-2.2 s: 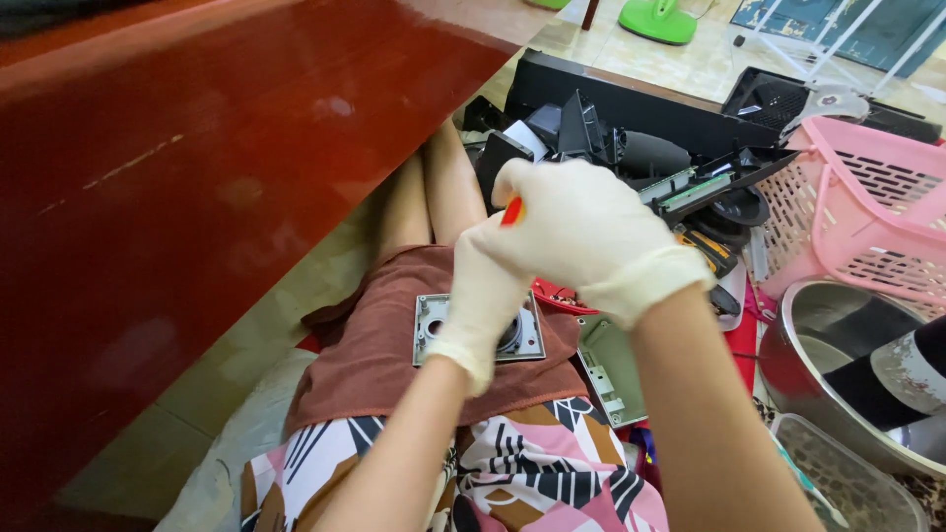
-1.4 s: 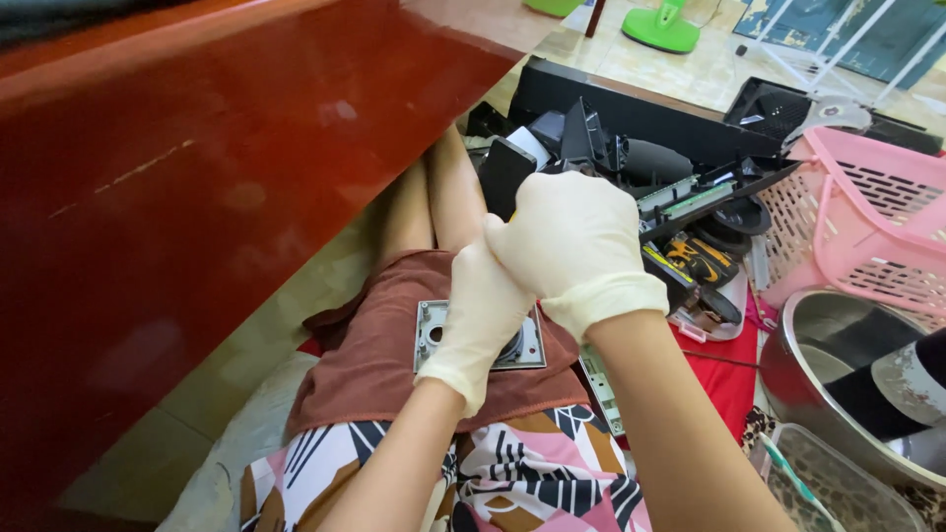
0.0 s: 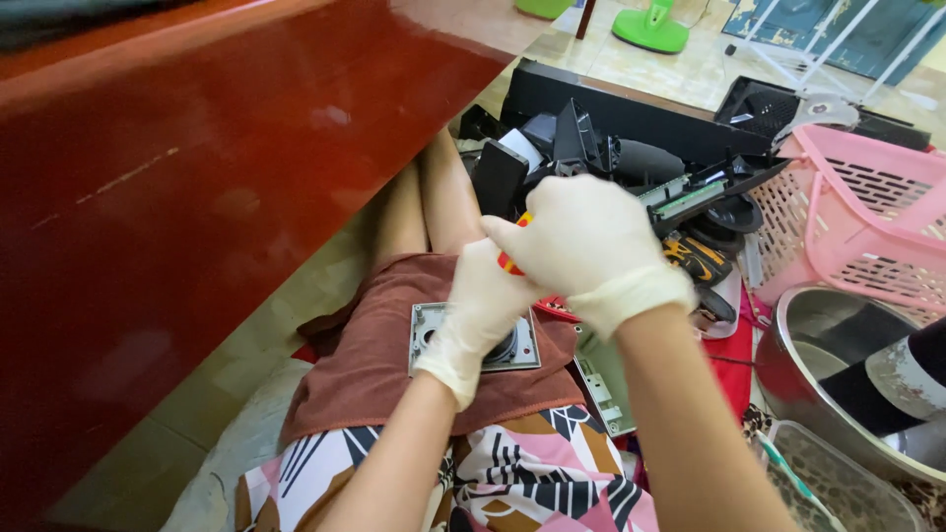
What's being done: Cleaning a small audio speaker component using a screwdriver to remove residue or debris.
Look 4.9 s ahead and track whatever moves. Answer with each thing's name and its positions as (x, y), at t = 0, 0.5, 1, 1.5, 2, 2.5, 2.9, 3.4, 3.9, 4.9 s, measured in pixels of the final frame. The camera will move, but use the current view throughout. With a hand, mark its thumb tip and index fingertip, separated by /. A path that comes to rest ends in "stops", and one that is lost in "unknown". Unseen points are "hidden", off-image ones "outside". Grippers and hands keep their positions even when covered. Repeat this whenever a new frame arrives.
yellow and red screwdriver: (511, 256) (519, 252) (507, 241) (509, 240) (520, 216) (506, 246) (519, 267) (501, 270) (519, 271) (461, 241)
left hand: (567, 287)/(544, 262) (552, 263)/(542, 251) (542, 247)/(532, 249) (557, 268)/(538, 266) (544, 250)/(522, 237) (555, 285)/(539, 282) (589, 286)/(559, 261) (564, 277)/(546, 257) (555, 273)/(540, 257) (545, 315)/(537, 274)
right hand: (495, 224)/(538, 229) (511, 220)/(552, 228) (506, 232)/(528, 220) (505, 236)/(515, 209) (506, 222)/(546, 227) (489, 238)/(507, 224) (499, 244)/(527, 236) (508, 236)/(534, 231) (511, 234)/(548, 245) (454, 268)/(476, 244)

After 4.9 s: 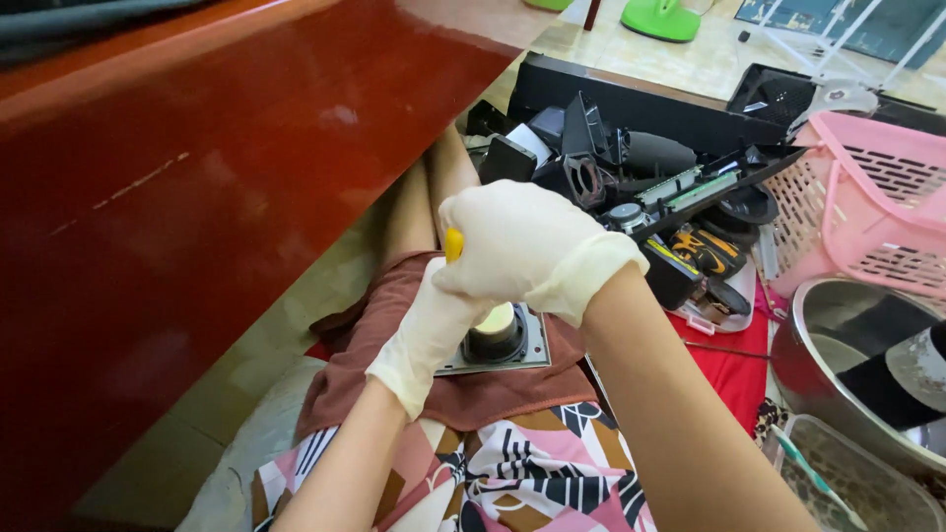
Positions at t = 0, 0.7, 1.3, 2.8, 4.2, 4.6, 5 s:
yellow and red screwdriver: (452, 247) (512, 232) (591, 258) (584, 277) (499, 238) (508, 219) (492, 227)
small speaker on gray plate: (485, 334) (485, 334) (466, 344) (468, 343) (435, 291) stops
left hand: (539, 319)/(530, 278) (418, 286)/(409, 250) (463, 366)/(426, 302) (513, 384)/(499, 296) (528, 285)/(507, 238) (526, 226)/(516, 237) (541, 261)/(507, 251)
right hand: (443, 274)/(467, 250) (539, 164)/(563, 198) (632, 241)/(630, 269) (611, 215)/(614, 229) (483, 202)/(506, 212) (488, 181)/(540, 202) (459, 181)/(481, 190)

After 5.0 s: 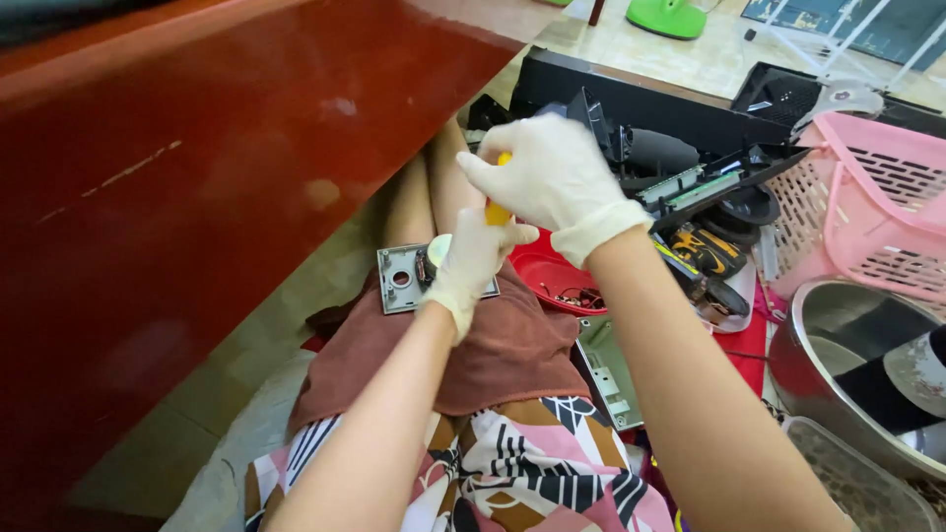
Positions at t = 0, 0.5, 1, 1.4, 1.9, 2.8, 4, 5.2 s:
yellow and red screwdriver: (498, 210) (489, 229) (509, 233) (495, 241) hidden hidden (501, 237) (685, 325)
left hand: (548, 246)/(514, 235) (509, 270)/(507, 226) (451, 230)/(450, 234) (462, 230)/(455, 247) (460, 231)/(453, 249) (460, 236)/(457, 244) (506, 253)/(495, 270) (458, 256)/(407, 232)
right hand: (465, 161)/(487, 172) (480, 185)/(506, 178) (496, 217)/(502, 205) (488, 249)/(486, 245) (457, 241)/(455, 228) (466, 246)/(465, 223) (496, 192)/(523, 183) (721, 323)/(722, 337)

